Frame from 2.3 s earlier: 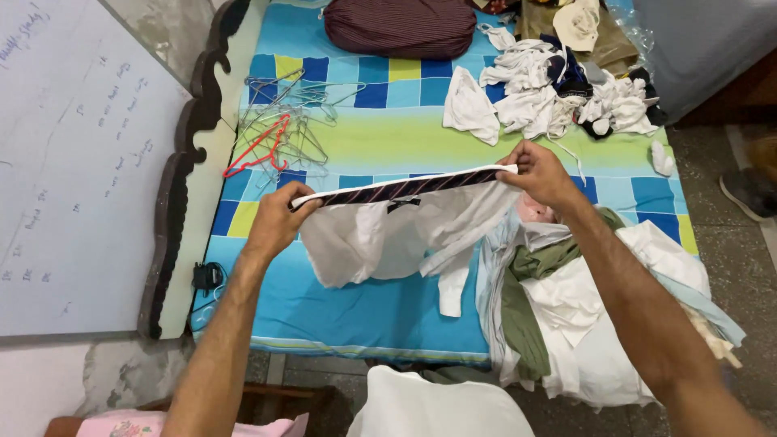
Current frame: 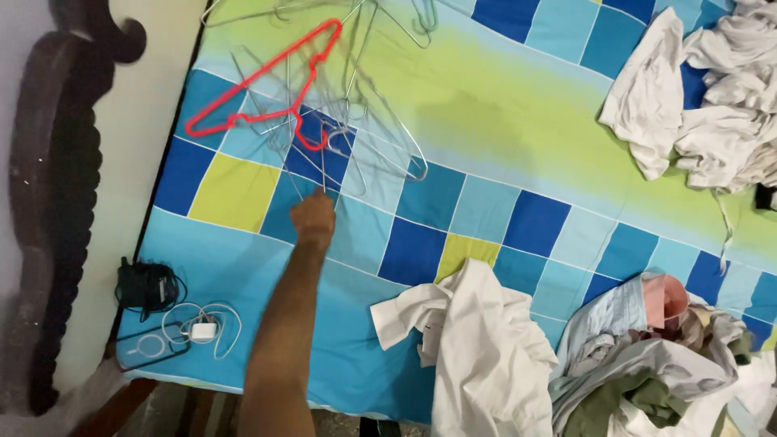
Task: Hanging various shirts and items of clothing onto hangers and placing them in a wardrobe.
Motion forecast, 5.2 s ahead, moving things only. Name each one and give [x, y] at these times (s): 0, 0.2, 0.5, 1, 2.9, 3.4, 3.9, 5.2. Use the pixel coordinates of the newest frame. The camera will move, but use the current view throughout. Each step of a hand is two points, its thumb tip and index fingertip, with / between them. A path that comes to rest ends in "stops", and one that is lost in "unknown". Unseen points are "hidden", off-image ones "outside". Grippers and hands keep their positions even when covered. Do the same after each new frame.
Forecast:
white shirt with dark striped collar lining: hidden hidden hidden hidden hidden hidden [496, 421] outside
silver wire hanger: [295, 152] [285, 161] outside [285, 136] hidden hidden [553, 390] outside
red plastic hanger: [277, 87] [278, 128] outside [340, 20] stops
tangled bunch of wire hangers: [358, 140] [358, 140] [358, 140] [358, 140] [317, 144] [250, 163] stops
left hand: [328, 200]/[320, 198] [315, 220]/[313, 229] [209, 43]/[214, 62] [234, 221]/[246, 227] [380, 185]/[397, 178] [386, 298]/[382, 276] outside/[516, 431] unknown

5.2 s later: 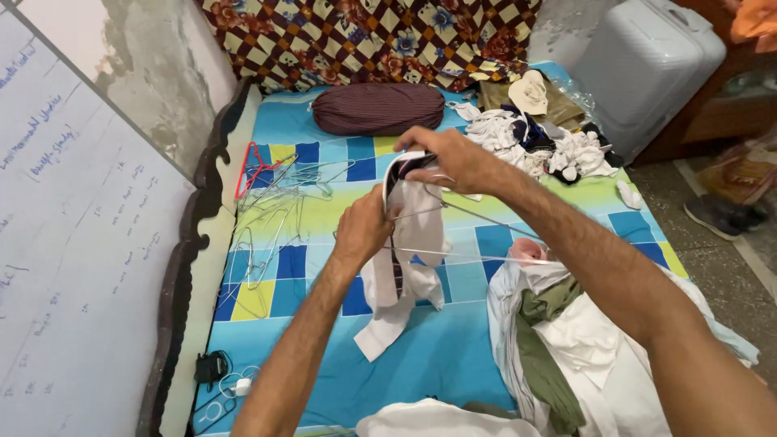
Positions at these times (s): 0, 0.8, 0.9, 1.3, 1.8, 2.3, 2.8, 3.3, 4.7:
white shirt with dark striped collar lining: [403, 249] [381, 225] [381, 224] [380, 227] [377, 219] [379, 201] [397, 227] [405, 233] [408, 229]
silver wire hanger: [467, 231] [389, 190] [383, 199] [357, 190] [358, 170] [360, 150] [384, 189] [407, 190] [407, 191]
left hand: [405, 205]/[385, 178] [330, 172]/[322, 168] [327, 169]/[313, 171] [320, 162]/[300, 163] [317, 147]/[300, 156] [326, 150]/[313, 157] [348, 174]/[342, 197] [312, 200]/[306, 189] [345, 204]/[321, 178]
right hand: [409, 182]/[401, 150] [455, 155]/[458, 143] [456, 152]/[456, 142] [458, 170]/[461, 153] [429, 170]/[439, 158] [417, 158]/[419, 116] [439, 182]/[442, 170] [463, 173]/[463, 159] [449, 186]/[449, 174]

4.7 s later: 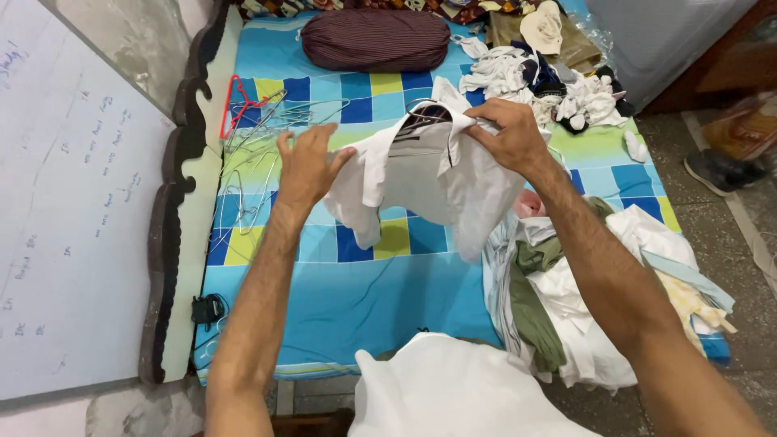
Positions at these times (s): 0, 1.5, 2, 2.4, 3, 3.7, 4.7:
white shirt with dark striped collar lining: [419, 176] [405, 185] [397, 186] [406, 200] [403, 178] [400, 184] hidden
silver wire hanger: [419, 134] [405, 157] [398, 149] [405, 154] [404, 150] [402, 154] hidden
left hand: [350, 146]/[324, 115] [351, 171]/[344, 167] [372, 171]/[363, 171] [393, 134]/[374, 113] [407, 105]/[397, 108] [412, 119]/[404, 120] unknown
right hand: [467, 130]/[468, 116] [438, 149]/[447, 137] [438, 142]/[446, 131] [442, 152]/[451, 138] [439, 163]/[448, 151] [476, 233]/[482, 215] [581, 335]/[585, 336]

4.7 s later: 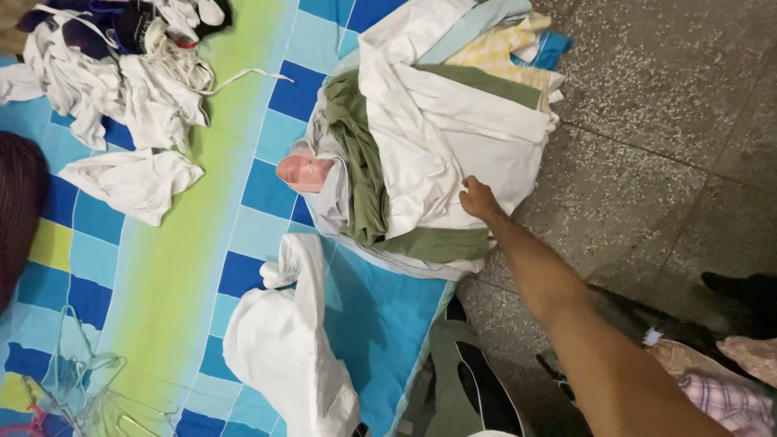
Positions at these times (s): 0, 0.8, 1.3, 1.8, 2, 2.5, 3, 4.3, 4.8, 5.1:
off-white plain collared shirt: [437, 140] [441, 136] [455, 196] outside outside outside [158, 421] outside outside outside
right hand: [463, 193]/[468, 183] [443, 153]/[436, 166] [406, 215]/[398, 206] outside outside outside outside outside outside outside

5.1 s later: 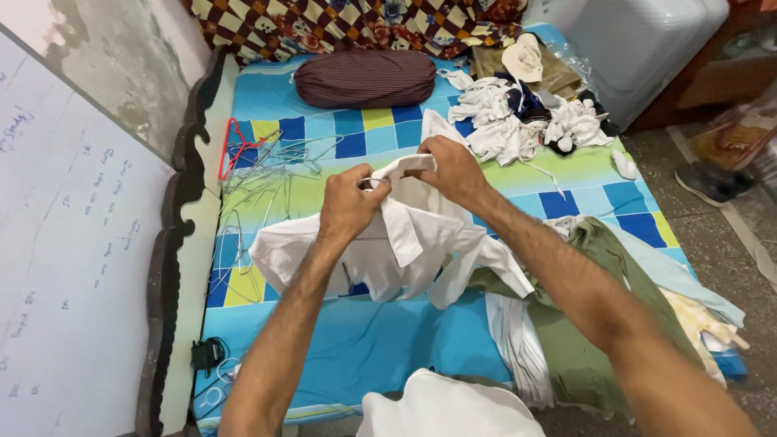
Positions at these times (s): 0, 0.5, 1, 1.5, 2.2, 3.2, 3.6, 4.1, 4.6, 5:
white shirt with dark striped collar lining: [370, 252] [360, 256] [353, 269] [323, 274] [331, 273] [312, 260] [312, 256] [326, 262] [360, 247] [382, 249]
silver wire hanger: [364, 221] [312, 227] [326, 230] [293, 238] [307, 241] [307, 218] [312, 213] [324, 220] [355, 210] [381, 213]
off-white plain collared shirt: [431, 212] [385, 200] [371, 200] [404, 187] [356, 206] [363, 182] [368, 190] [394, 222] [410, 211] [425, 206]
left hand: [386, 182]/[375, 183] [322, 175]/[312, 188] [347, 181]/[330, 190] [304, 190]/[288, 200] [317, 189]/[303, 199] [297, 169]/[290, 186] [286, 166]/[281, 185] [312, 168]/[305, 189] [340, 179]/[318, 180] [335, 185]/[310, 168]
right hand: [409, 177]/[421, 154] [469, 173]/[469, 173] [396, 218]/[392, 200] [453, 138]/[457, 138] [391, 227]/[386, 217] [373, 204]/[380, 192] [366, 237]/[369, 219] [421, 186]/[424, 171] [418, 179]/[420, 166] [432, 176]/[434, 165]

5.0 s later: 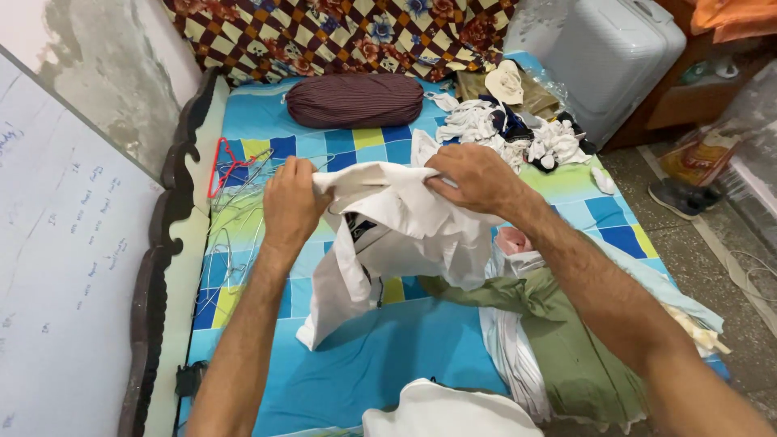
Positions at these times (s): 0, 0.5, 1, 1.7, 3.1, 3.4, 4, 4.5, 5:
white shirt with dark striped collar lining: [382, 255] [396, 240] [405, 229] [433, 189] [460, 218] [460, 215] [443, 216] [434, 233] [430, 231]
silver wire hanger: [382, 218] [401, 203] [409, 177] [439, 134] [466, 179] [466, 169] [441, 175] [433, 197] [435, 181]
off-white plain collared shirt: [425, 212] [450, 206] [469, 199] [498, 168] [530, 174] [529, 176] [506, 203] [493, 188] [494, 206]
left hand: [335, 192]/[311, 175] [319, 161]/[318, 154] [270, 144]/[268, 144] [307, 212]/[293, 208] [449, 178]/[450, 132] [403, 161]/[398, 145] [356, 182]/[348, 162] [380, 193]/[376, 184] [341, 184]/[326, 182]
right hand: [432, 183]/[434, 172] [470, 165]/[473, 153] [486, 139]/[488, 128] [542, 93]/[545, 82] [549, 113]/[543, 99] [546, 115]/[543, 101] [519, 135]/[520, 123] [507, 151]/[507, 138] [526, 148]/[531, 136]

